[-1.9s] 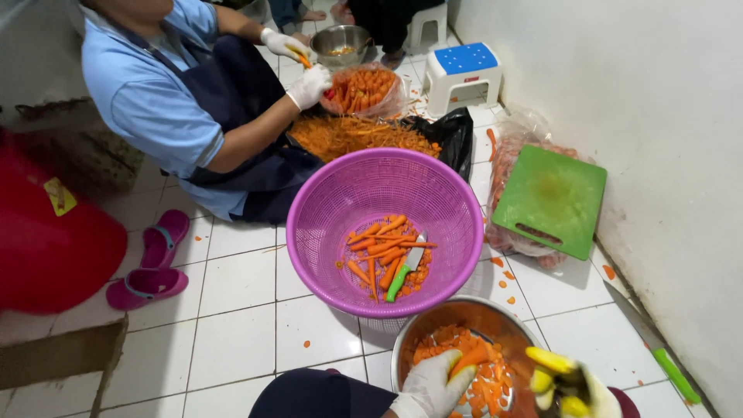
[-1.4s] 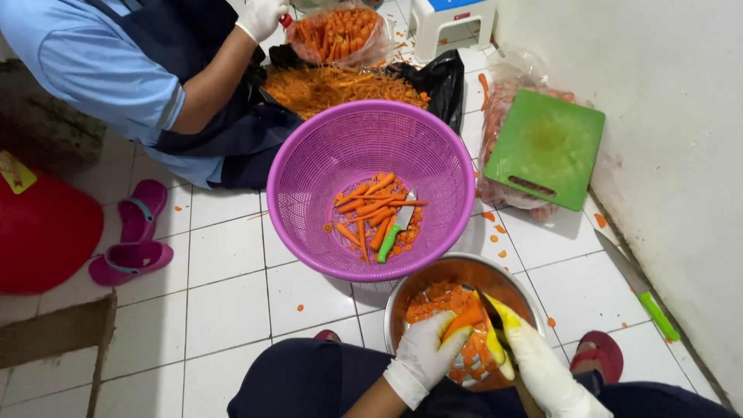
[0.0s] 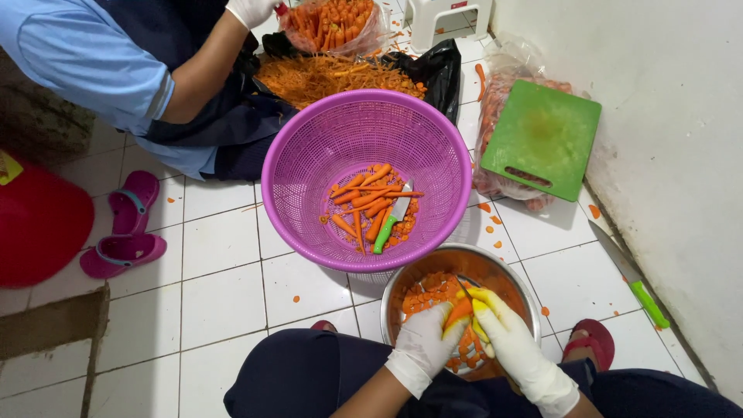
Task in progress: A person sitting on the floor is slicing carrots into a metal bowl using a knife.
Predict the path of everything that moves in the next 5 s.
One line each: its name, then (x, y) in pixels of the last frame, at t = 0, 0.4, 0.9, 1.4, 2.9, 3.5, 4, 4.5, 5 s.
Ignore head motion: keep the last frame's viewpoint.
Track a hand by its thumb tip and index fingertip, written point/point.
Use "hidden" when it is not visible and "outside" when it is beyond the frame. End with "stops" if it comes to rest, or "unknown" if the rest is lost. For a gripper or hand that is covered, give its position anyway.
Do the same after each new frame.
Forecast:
left hand: (462, 326)/(454, 312) (460, 319)/(453, 308) (466, 328)/(456, 317) (461, 321)/(455, 307) (453, 325)/(442, 317) (454, 326)/(444, 321) (453, 324)/(442, 321) (458, 331)/(448, 329) (454, 325)/(443, 321)

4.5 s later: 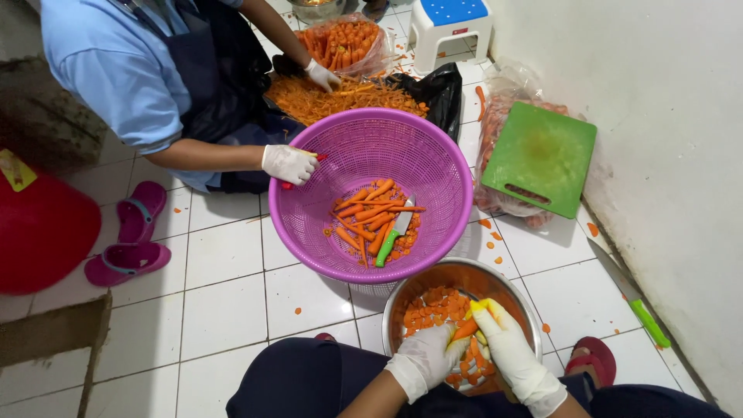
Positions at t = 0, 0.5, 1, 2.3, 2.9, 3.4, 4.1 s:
dark-bladed knife with wooden handle: (484, 334) (482, 333) (483, 341) (485, 337) (494, 344) (501, 347) (495, 345)
right hand: (479, 311)/(469, 310) (478, 315)/(465, 310) (476, 315)/(463, 311) (483, 308)/(471, 311) (488, 316)/(480, 315) stops

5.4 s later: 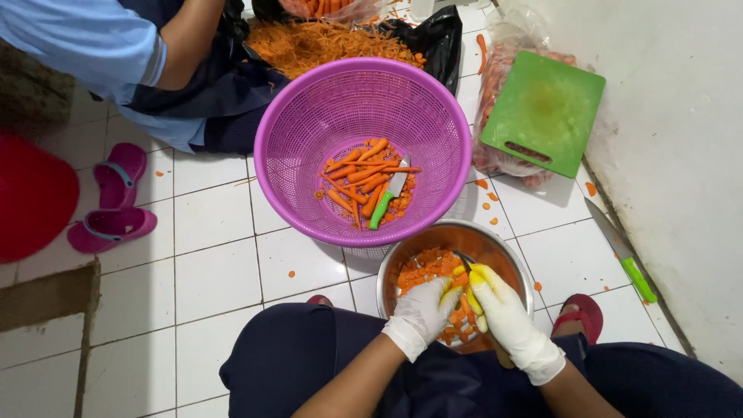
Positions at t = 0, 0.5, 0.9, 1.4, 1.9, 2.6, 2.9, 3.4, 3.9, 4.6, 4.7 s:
dark-bladed knife with wooden handle: (481, 302) (477, 297) (477, 297) (480, 301) (480, 299) (479, 302) (476, 305) (467, 307) (481, 312) (456, 312) (457, 311)
left hand: (458, 296)/(449, 289) (462, 298)/(454, 295) (460, 296)/(452, 293) (453, 292)/(449, 287) (458, 296)/(455, 292) (459, 296)/(457, 291) (454, 291)/(454, 286) (451, 292)/(450, 283) (424, 253)/(397, 227) (446, 298)/(443, 316) (440, 301)/(446, 319)
right hand: (478, 282)/(464, 276) (471, 277)/(460, 281) (469, 279)/(458, 283) (474, 279)/(461, 269) (469, 279)/(459, 280) (469, 280)/(459, 280) (465, 284)/(455, 277) (461, 286)/(451, 278) (474, 284)/(463, 274) (466, 307)/(466, 287) (458, 331)/(454, 299)

